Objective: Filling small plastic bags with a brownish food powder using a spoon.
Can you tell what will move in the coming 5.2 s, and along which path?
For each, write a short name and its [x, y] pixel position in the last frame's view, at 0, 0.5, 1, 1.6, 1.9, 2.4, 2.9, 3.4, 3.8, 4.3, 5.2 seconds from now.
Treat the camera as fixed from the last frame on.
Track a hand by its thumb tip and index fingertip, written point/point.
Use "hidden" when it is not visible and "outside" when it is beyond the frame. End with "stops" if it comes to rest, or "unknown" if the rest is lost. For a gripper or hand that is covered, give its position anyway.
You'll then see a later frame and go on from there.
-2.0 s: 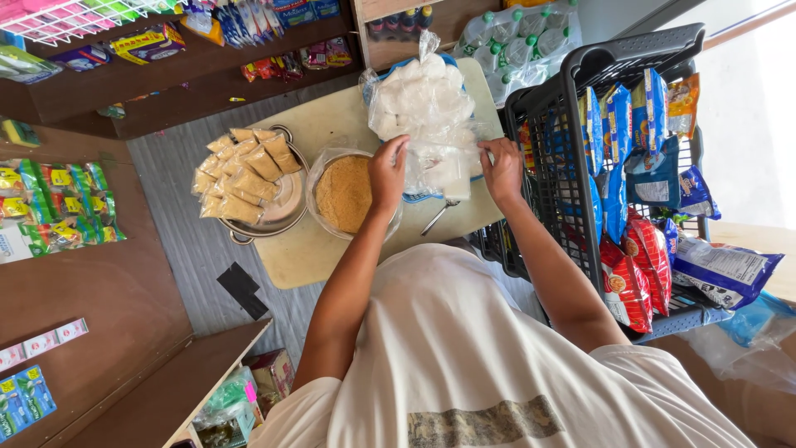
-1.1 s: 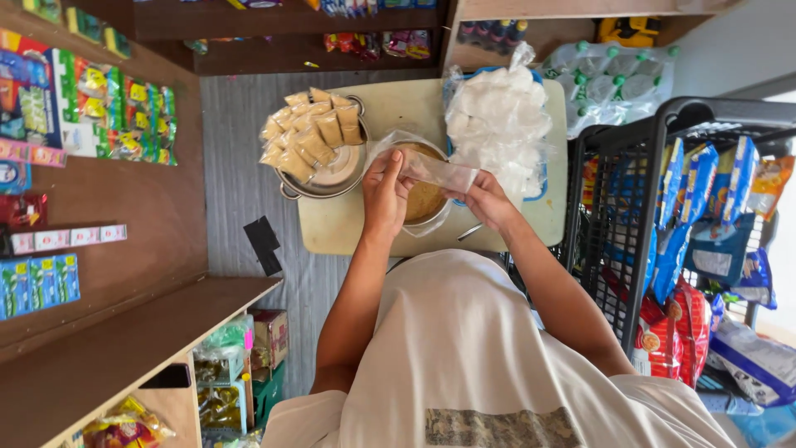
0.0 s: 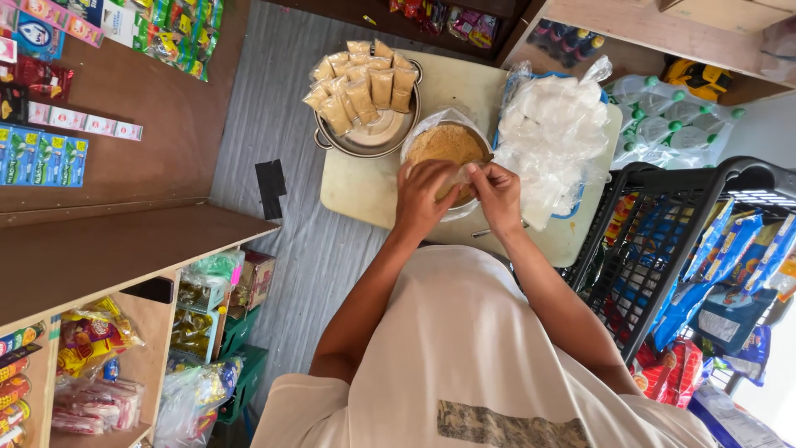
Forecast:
small clear plastic bag: [459, 178] [464, 161] [460, 167] [462, 169] [463, 165] [460, 165] [456, 171] [435, 164] [421, 155] [417, 157] [433, 162]
metal scooping spoon: [480, 164] [480, 164] [480, 164] [480, 164] [480, 164] [480, 164] [480, 164] [480, 164] [483, 161] [473, 151] [491, 145]
left hand: [456, 187]/[449, 161] [455, 178]/[453, 179] [430, 191]/[426, 188] [460, 180]/[457, 162] [454, 180]/[449, 163] [449, 175]/[443, 159] [453, 181]/[447, 167] [432, 173]/[424, 161] [418, 171]/[408, 160] [414, 173]/[403, 164] [425, 171]/[420, 163]
right hand: [469, 170]/[473, 188] [482, 180]/[494, 151] [498, 161]/[505, 155] [474, 174]/[479, 161] [477, 177]/[479, 166] [470, 173]/[475, 161] [467, 183]/[470, 172] [494, 159]/[505, 143] [485, 163]/[494, 152] [475, 156]/[474, 151] [535, 131]/[521, 135]

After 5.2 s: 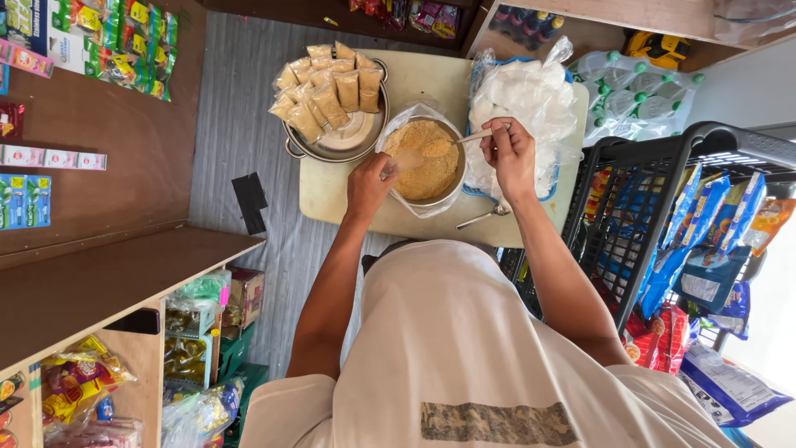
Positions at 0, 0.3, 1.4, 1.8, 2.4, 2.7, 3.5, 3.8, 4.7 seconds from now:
metal scooping spoon: [458, 141] [439, 150] [433, 169] [460, 142] [439, 142] [441, 148] [459, 140] [429, 151] [431, 126]
right hand: [498, 123]/[485, 129] [470, 135]/[460, 138] [452, 153]/[444, 157] [497, 122]/[484, 129] [469, 135]/[461, 133] [455, 137]/[451, 138] [497, 123]/[484, 127] [452, 141]/[443, 140] [444, 127]/[440, 123]

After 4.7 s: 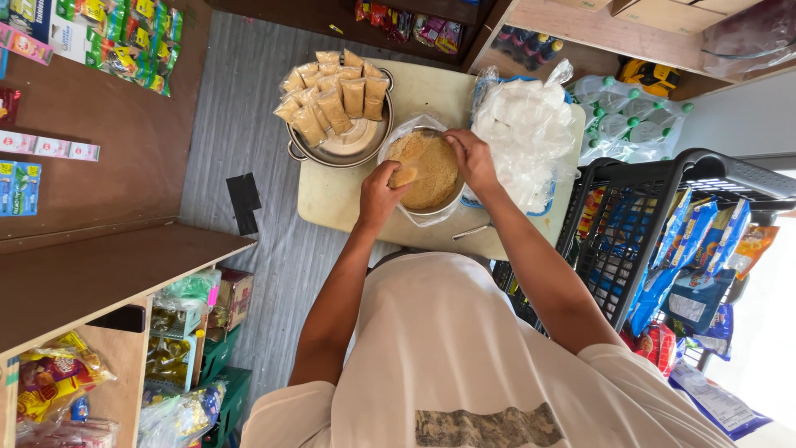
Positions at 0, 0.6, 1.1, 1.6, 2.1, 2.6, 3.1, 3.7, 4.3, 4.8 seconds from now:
metal scooping spoon: [438, 136] [450, 159] [434, 164] [455, 146] [428, 176] [464, 153] [427, 170] [429, 174] [458, 155] [420, 168]
right hand: [450, 137]/[447, 133] [477, 145]/[467, 150] [462, 153]/[452, 153] [484, 136]/[476, 137] [433, 169]/[430, 173] [503, 139]/[490, 142] [442, 174]/[437, 168] [438, 163]/[437, 166] [491, 139]/[479, 144] [438, 163]/[432, 159]

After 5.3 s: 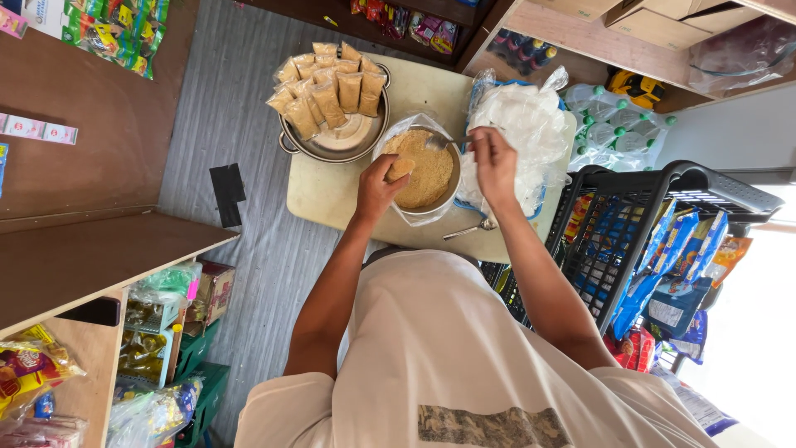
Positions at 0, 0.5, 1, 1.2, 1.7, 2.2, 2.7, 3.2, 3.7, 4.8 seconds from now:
small clear plastic bag: [400, 168] [405, 171] [409, 171] [412, 169] [405, 168] [406, 171] [408, 170] [408, 165] [416, 163] [462, 140]
metal scooping spoon: [451, 142] [434, 180] [468, 146] [441, 158] [457, 138] [428, 177] [464, 145] [460, 146] [442, 179] hidden
left hand: [408, 175]/[398, 157] [412, 178]/[403, 161] [414, 181]/[408, 164] [417, 180]/[410, 162] [413, 173]/[404, 159] [413, 175]/[405, 162] [415, 175]/[408, 161] [416, 173]/[405, 158] [432, 170]/[418, 154] [482, 171]/[477, 147]
right hand: [478, 133]/[470, 133] [450, 168]/[443, 173] [506, 129]/[493, 135] [474, 147]/[462, 147] [490, 130]/[481, 131] [440, 164]/[435, 170] [502, 130]/[489, 135] [505, 135]/[492, 137] [446, 180]/[462, 150] [457, 182]/[466, 163]

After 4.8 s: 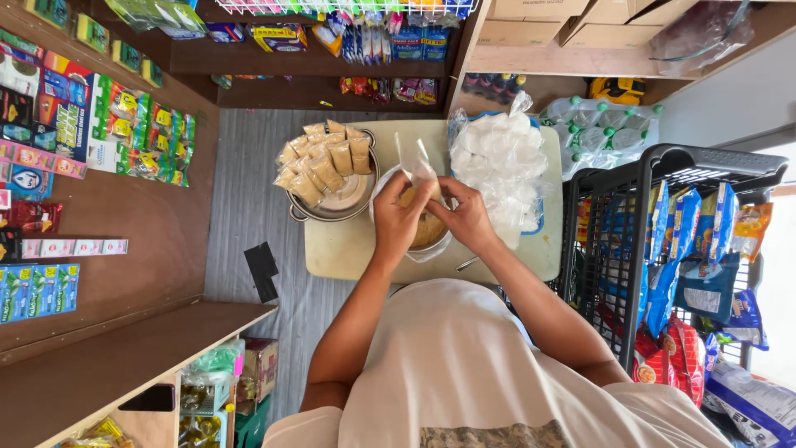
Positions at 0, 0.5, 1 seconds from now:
small clear plastic bag: [417, 168] [424, 186] [424, 208]
left hand: [435, 189]/[428, 171] [426, 193]/[422, 180] [429, 212]/[422, 204]
right hand: [427, 204]/[430, 187] [441, 188]/[439, 177] [435, 193]/[429, 188]

